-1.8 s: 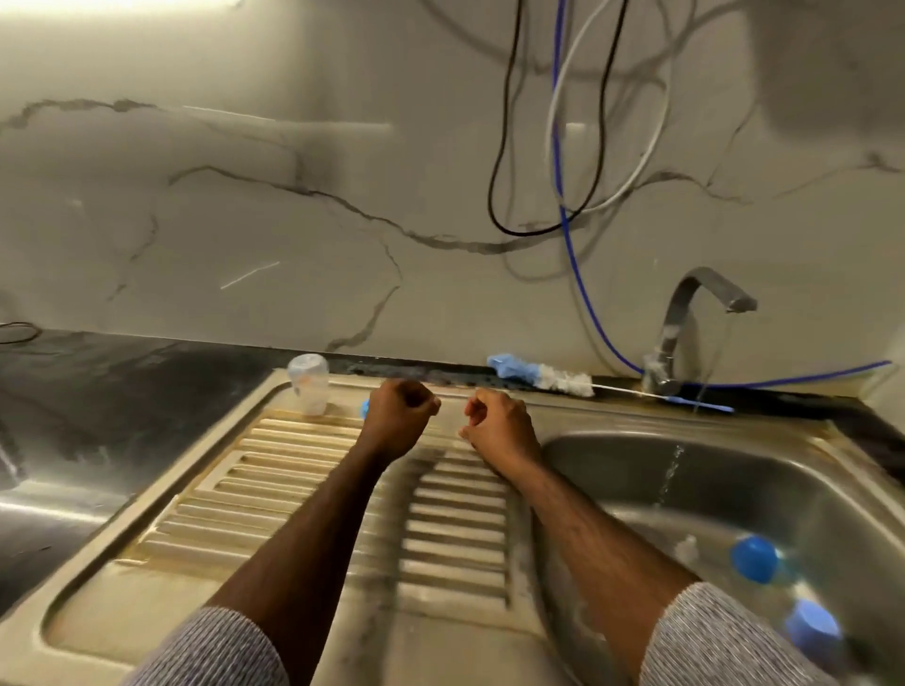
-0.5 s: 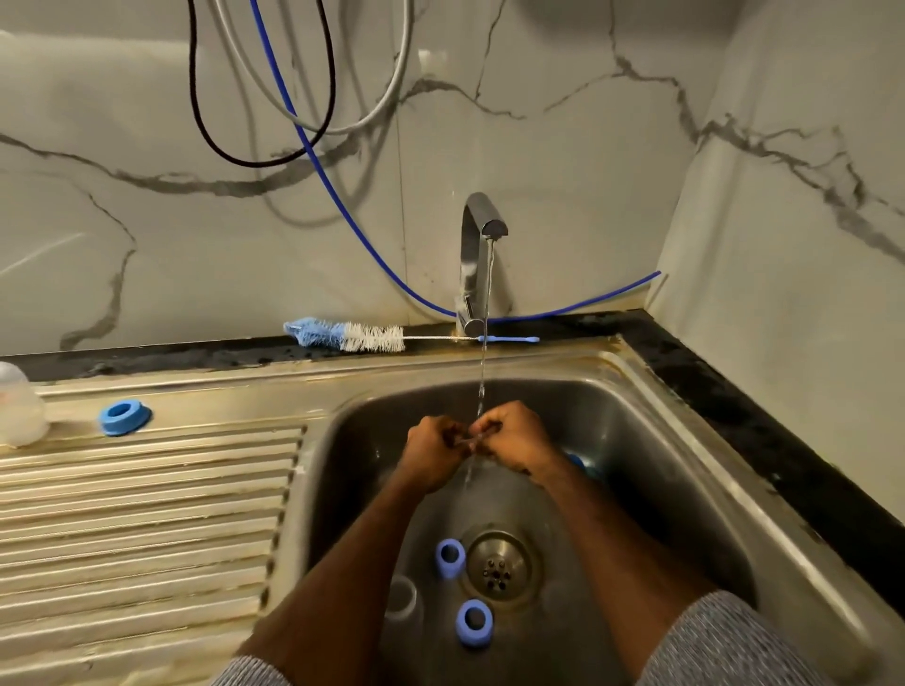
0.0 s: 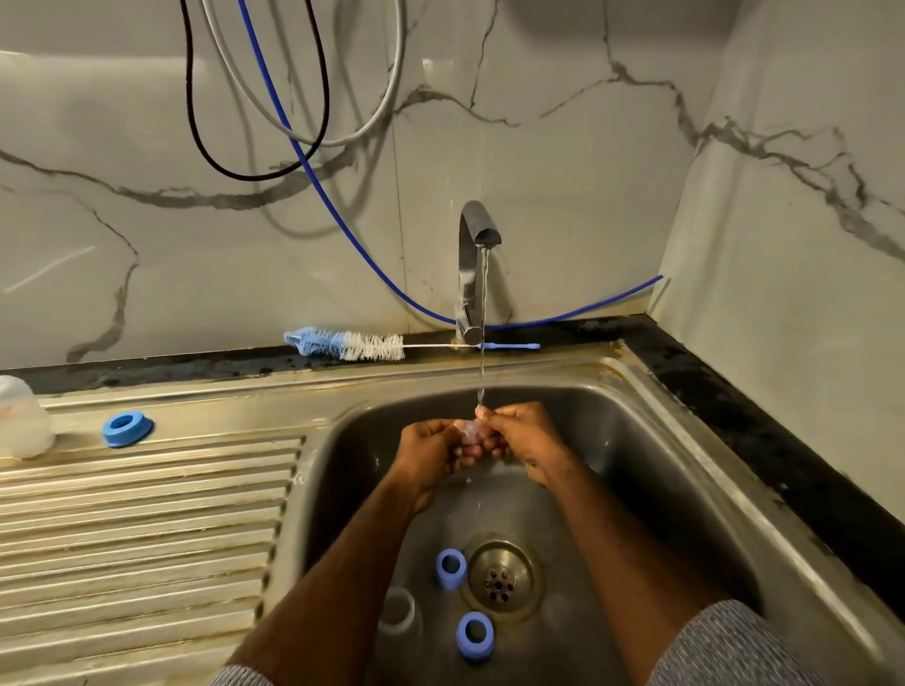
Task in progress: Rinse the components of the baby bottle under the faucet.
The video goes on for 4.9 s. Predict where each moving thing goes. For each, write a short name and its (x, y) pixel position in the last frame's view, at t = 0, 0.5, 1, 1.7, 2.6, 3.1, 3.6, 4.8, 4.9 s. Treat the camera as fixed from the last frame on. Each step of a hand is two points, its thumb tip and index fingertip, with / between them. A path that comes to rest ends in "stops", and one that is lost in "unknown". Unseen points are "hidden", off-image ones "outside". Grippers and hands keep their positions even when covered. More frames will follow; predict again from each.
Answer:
left hand: (458, 433)/(474, 433) (461, 427)/(486, 434) (466, 429)/(476, 428) (472, 430)/(476, 428) (482, 428)/(488, 412) (458, 417)/(469, 421) (472, 437)/(471, 418) (465, 448)/(473, 438) (464, 441)/(473, 437)
right hand: (476, 412)/(477, 431) (474, 417)/(465, 407) (485, 422)/(478, 414) (478, 426)/(471, 419) (481, 413)/(485, 415) (466, 421)/(459, 409) (474, 433)/(473, 422) (479, 431)/(469, 443) (482, 427)/(473, 447)

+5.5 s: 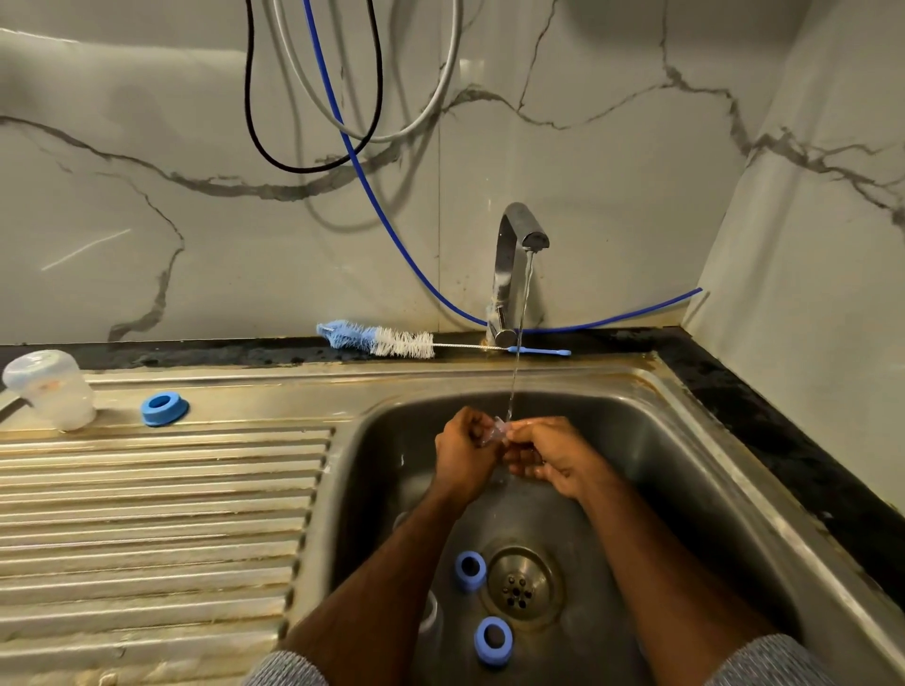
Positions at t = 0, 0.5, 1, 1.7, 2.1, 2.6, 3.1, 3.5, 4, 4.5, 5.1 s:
clear silicone bottle nipple: (495, 431) (503, 429) (512, 426) (500, 439) (496, 444) (502, 440) (498, 444) (504, 429) (451, 469) (254, 411) (234, 403)
left hand: (504, 436)/(494, 428) (498, 448)/(508, 446) (497, 448)/(506, 431) (490, 451)/(500, 464) (495, 442)/(496, 449) (488, 447)/(501, 437) (475, 443)/(487, 429) (472, 453)/(485, 445) (353, 432)/(358, 433) (184, 435)/(187, 440) (183, 411)/(183, 422)
right hand: (511, 441)/(498, 434) (510, 416)/(503, 444) (498, 432)/(509, 421) (499, 442)/(507, 435) (495, 452)/(494, 431) (507, 447)/(510, 433) (500, 459)/(495, 444) (498, 440)/(487, 428) (454, 462)/(441, 454) (265, 389)/(262, 388) (274, 401)/(255, 374)

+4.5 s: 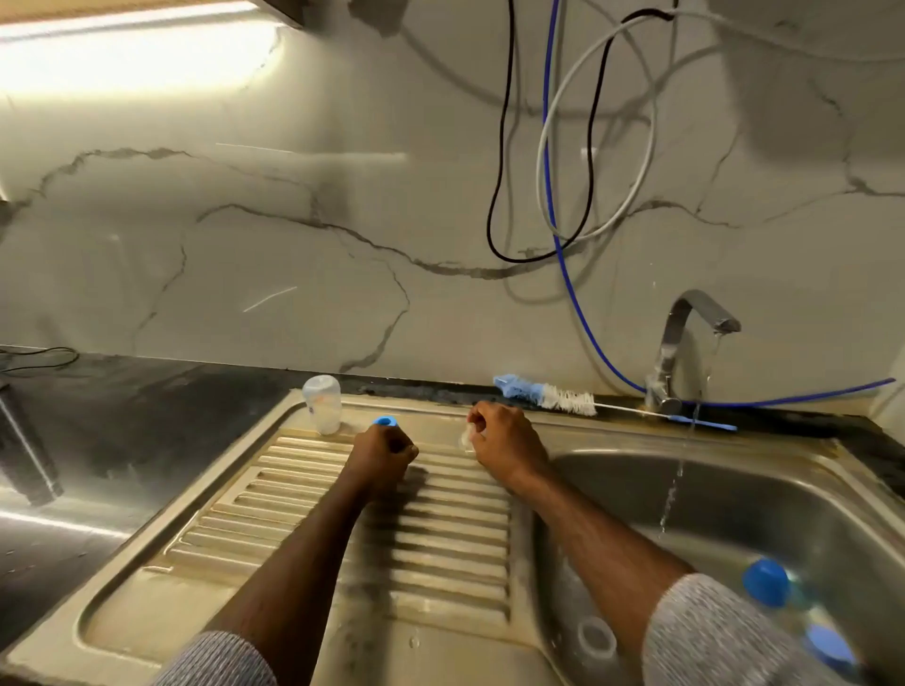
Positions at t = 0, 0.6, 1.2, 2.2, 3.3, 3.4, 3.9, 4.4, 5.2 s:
clear silicone bottle nipple: (468, 438) (443, 431) stops
blue dome bottle cap: (766, 581) (766, 581) (766, 581) (661, 498) (657, 494) (646, 493) (649, 537) (658, 520) (654, 481)
left hand: (411, 450)/(411, 454) (418, 431)/(417, 440) (673, 513)/(674, 519) (670, 513)/(660, 468) (672, 494)/(650, 465) (661, 501)/(641, 461) (619, 500)/(631, 481) (631, 506)/(644, 501) (654, 476)/(660, 471)
right hand: (475, 423)/(471, 422) (473, 434)/(459, 411) (776, 565)/(762, 559) (686, 478)/(668, 500) (689, 470)/(668, 509) (679, 477)/(667, 479) (652, 540)/(657, 515) (665, 537)/(662, 502) (700, 454)/(673, 479)

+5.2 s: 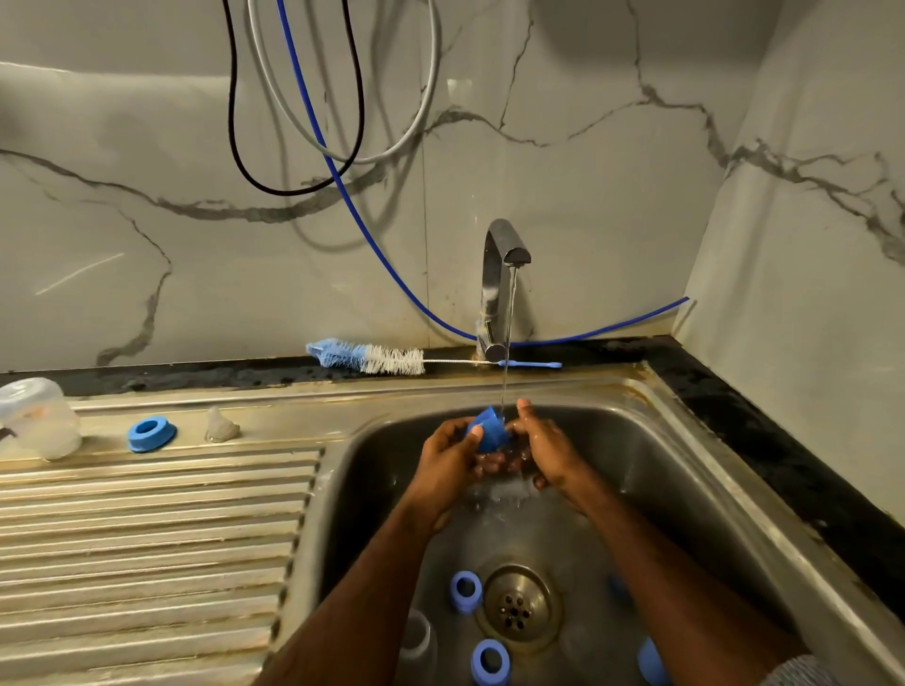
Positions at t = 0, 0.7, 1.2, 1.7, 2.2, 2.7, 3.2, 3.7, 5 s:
blue dome bottle cap: (489, 431) (500, 448) (488, 445) (507, 470) (501, 460) (505, 461) (489, 455) (494, 440) (497, 444)
left hand: (477, 432)/(485, 424) (492, 454)/(498, 439) (462, 441)/(497, 454) (477, 477)/(484, 464) (483, 448)/(495, 433) (503, 465)/(503, 443) (497, 458)/(499, 440) (486, 440)/(496, 422) (478, 453)/(490, 461)
right hand: (519, 401)/(499, 430) (521, 415)/(499, 443) (477, 453)/(479, 442) (504, 500)/(503, 456) (513, 441)/(503, 467) (523, 438)/(509, 455) (495, 428)/(488, 443) (494, 420)/(483, 428) (492, 421)/(486, 426)

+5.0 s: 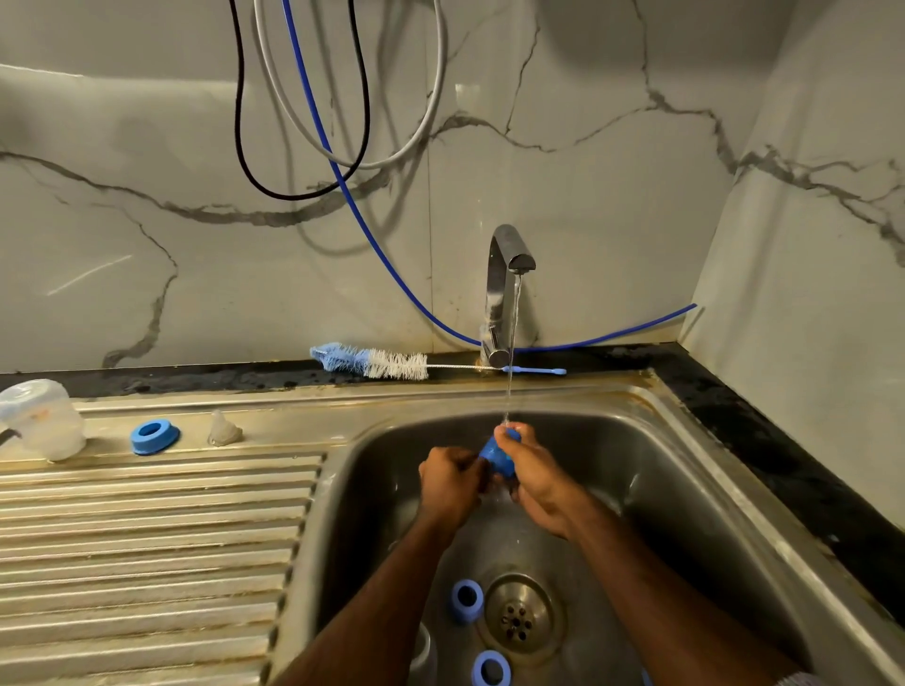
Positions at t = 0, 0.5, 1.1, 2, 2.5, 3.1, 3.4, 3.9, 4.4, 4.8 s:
blue dome bottle cap: (501, 451) (498, 449) (510, 443) (501, 447) (503, 461) (490, 501) (450, 480) (292, 409) (295, 424) (295, 424)
left hand: (482, 460)/(493, 469) (500, 468)/(493, 429) (494, 433)/(519, 458) (479, 463)/(468, 420) (478, 466)/(484, 479) (458, 471)/(452, 471) (379, 438)/(380, 446) (243, 446)/(235, 456) (297, 435)/(292, 453) (426, 455)/(422, 472)
right hand: (495, 428)/(490, 433) (506, 447)/(501, 436) (503, 426)/(488, 418) (487, 468)/(496, 438) (492, 476)/(504, 455) (477, 510)/(492, 485) (437, 493)/(447, 461) (294, 416)/(302, 370) (347, 441)/(346, 415) (438, 574)/(422, 513)

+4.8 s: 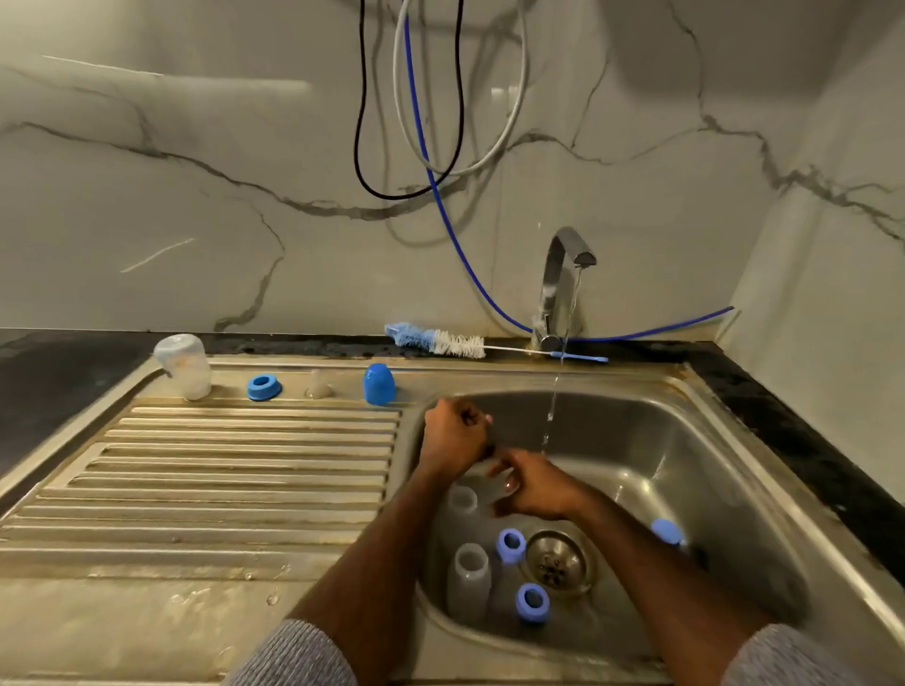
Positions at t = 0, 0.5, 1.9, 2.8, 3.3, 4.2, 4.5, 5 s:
small clear baby bottle: (461, 515) (536, 445) (547, 423) (555, 416) (560, 419) (555, 421) (544, 432) (545, 454)
left hand: (486, 417)/(483, 430) (490, 420)/(495, 413) (528, 413)/(553, 428) (549, 431)/(524, 398) (560, 420)/(544, 390) (549, 428)/(564, 433) (540, 454)/(534, 419) (515, 448)/(513, 430)
right hand: (493, 513)/(480, 465) (534, 442)/(539, 429) (561, 390)/(539, 398) (580, 400)/(563, 412) (571, 411)/(545, 433) (557, 387)/(538, 390) (540, 421)/(537, 404) (529, 436)/(541, 419)

